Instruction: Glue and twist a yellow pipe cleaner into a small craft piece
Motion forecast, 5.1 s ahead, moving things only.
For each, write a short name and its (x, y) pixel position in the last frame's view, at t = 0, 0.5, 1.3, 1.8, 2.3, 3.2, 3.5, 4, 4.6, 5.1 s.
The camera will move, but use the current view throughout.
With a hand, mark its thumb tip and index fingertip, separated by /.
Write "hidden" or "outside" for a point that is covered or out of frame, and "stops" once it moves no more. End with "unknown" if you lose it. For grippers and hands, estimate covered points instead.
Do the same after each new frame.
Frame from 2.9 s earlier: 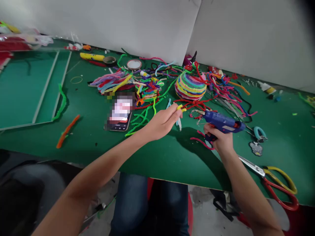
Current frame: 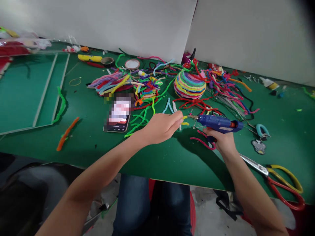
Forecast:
blue hot glue gun: (218, 123) (218, 125) (272, 116) (245, 137) (248, 139) stops
folded yellow pipe cleaner: (184, 121) (185, 121) (181, 122) (102, 119) (106, 116) (175, 112) (175, 119) (179, 119) (180, 124) (180, 125)
tiny pink pipe cleaner piece: hidden hidden hidden hidden hidden (198, 120) (190, 129) stops
left hand: (181, 121)/(177, 126) (181, 121)/(177, 125) (177, 123)/(173, 126) (101, 122)/(104, 118) (103, 121)/(105, 118) (177, 115)/(171, 121) (181, 121)/(178, 124) (179, 122)/(176, 125) (182, 127)/(175, 129) (181, 127)/(175, 130)
right hand: (202, 130)/(207, 130) (202, 130)/(205, 129) (237, 118)/(245, 119) (233, 141)/(246, 136) (246, 165)/outside (199, 119)/(199, 120) (189, 129)/(188, 127) (190, 127)/(197, 121) (190, 128)/(201, 123) (191, 128)/(202, 124)

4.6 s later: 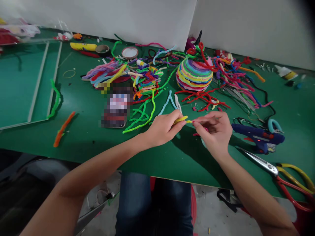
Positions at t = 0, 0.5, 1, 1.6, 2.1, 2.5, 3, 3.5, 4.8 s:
tiny pink pipe cleaner piece: (193, 122) (193, 122) (193, 122) (192, 123) (189, 124) (191, 123) (189, 124) (186, 128) (190, 128)
left hand: (184, 122)/(177, 125) (183, 122)/(177, 125) (185, 123)/(176, 126) (185, 123)/(176, 126) (185, 125)/(176, 127) (185, 124)/(175, 126) (184, 124)/(175, 127) (187, 127)/(179, 130) (187, 128)/(181, 130)
right hand: (194, 123)/(206, 118) (194, 123)/(207, 119) (194, 125)/(205, 120) (194, 127)/(199, 118) (190, 126)/(188, 123) (185, 132)/(186, 120) (190, 125)/(187, 124) (188, 130)/(185, 129) (186, 133)/(187, 125)

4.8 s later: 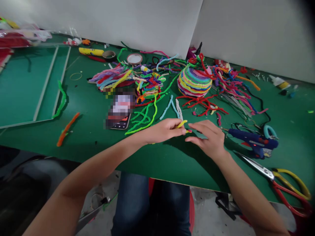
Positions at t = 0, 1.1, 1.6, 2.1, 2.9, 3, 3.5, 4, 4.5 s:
folded yellow pipe cleaner: (182, 124) (182, 123) (180, 121) (181, 122) (184, 125) (185, 127) (185, 131) stops
tiny pink pipe cleaner piece: hidden hidden hidden hidden (193, 122) (192, 124) (191, 127) (191, 128) (193, 132)
left hand: (187, 131)/(182, 133) (187, 128)/(178, 131) (186, 127)/(180, 129) (186, 129)/(179, 130) (184, 125)/(181, 131) (185, 126)/(182, 132) (185, 127)/(185, 134) (185, 128)/(185, 134) (182, 128)/(183, 132)
right hand: (186, 136)/(187, 129) (190, 130)/(186, 128) (204, 120)/(200, 116) (207, 116)/(207, 114) (194, 123)/(192, 122) (194, 124)/(192, 123) (193, 128)/(199, 123) (192, 128)/(199, 124) (194, 131)/(196, 125)

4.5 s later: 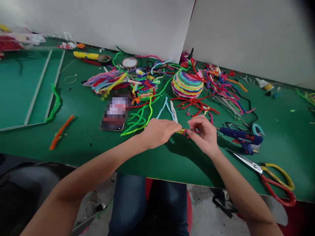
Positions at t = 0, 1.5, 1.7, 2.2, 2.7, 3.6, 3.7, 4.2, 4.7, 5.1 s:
folded yellow pipe cleaner: (181, 131) (179, 133) (179, 133) (179, 134) (179, 139) hidden hidden hidden hidden hidden
tiny pink pipe cleaner piece: (184, 134) (183, 135) (184, 135) (185, 137) (186, 142) hidden hidden hidden hidden hidden
left hand: (176, 128)/(177, 132) (177, 130)/(176, 133) (176, 129)/(177, 132) (179, 129)/(179, 135) (182, 133)/(178, 140) (125, 79)/(122, 80) (117, 80)/(114, 73) (102, 123)/(106, 118) (104, 124)/(110, 118) (100, 123)/(103, 118)
right hand: (187, 129)/(188, 124) (183, 133)/(182, 132) (185, 134)/(193, 115) (184, 133)/(182, 129) (184, 134)/(183, 134) (191, 127)/(203, 125) (194, 126)/(205, 125) (188, 134)/(197, 127) (185, 135)/(191, 128) (184, 135)/(193, 130)

